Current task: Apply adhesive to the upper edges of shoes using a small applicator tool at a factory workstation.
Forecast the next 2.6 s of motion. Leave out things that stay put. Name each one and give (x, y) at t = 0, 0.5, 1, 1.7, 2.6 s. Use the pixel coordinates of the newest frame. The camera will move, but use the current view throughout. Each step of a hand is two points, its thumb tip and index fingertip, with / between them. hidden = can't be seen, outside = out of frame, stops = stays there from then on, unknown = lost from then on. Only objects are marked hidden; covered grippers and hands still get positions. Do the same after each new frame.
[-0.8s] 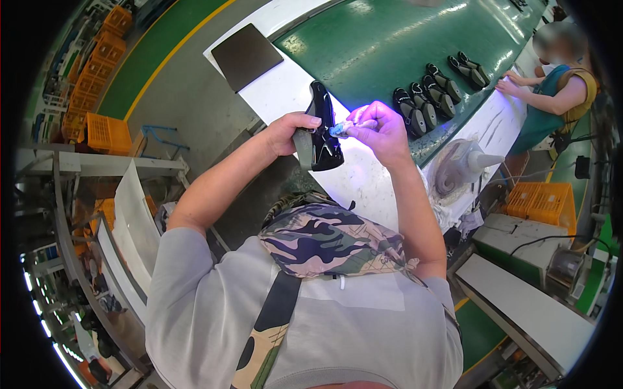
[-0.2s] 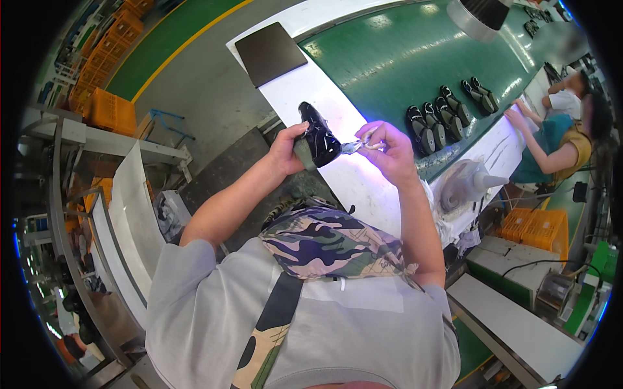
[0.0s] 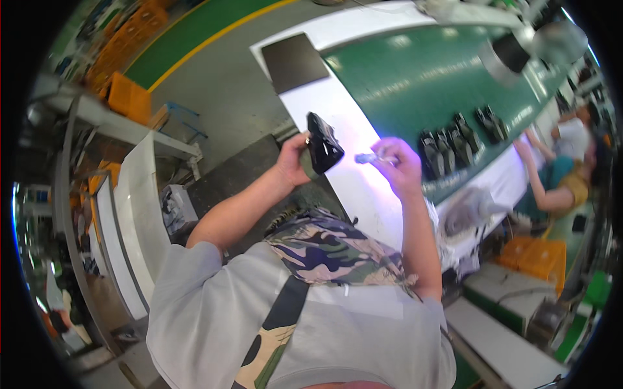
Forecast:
glossy black shoe: (321, 145) (139, 56) (55, 214) hidden hidden
small adhesive applicator tool: (372, 159) (336, 141) (308, 138) (425, 207) (477, 192)
glossy black shoe: (430, 154) (430, 154) (430, 154) (430, 154) (445, 122)
left hand: (307, 132)/(332, 130) (137, 56)/(142, 41) (64, 167)/(66, 158) (418, 154)/(399, 161) (439, 147)/(448, 127)
right hand: (374, 162)/(384, 158) (338, 143)/(347, 139) (310, 138)/(314, 134) (425, 206)/(429, 212) (477, 192)/(479, 197)

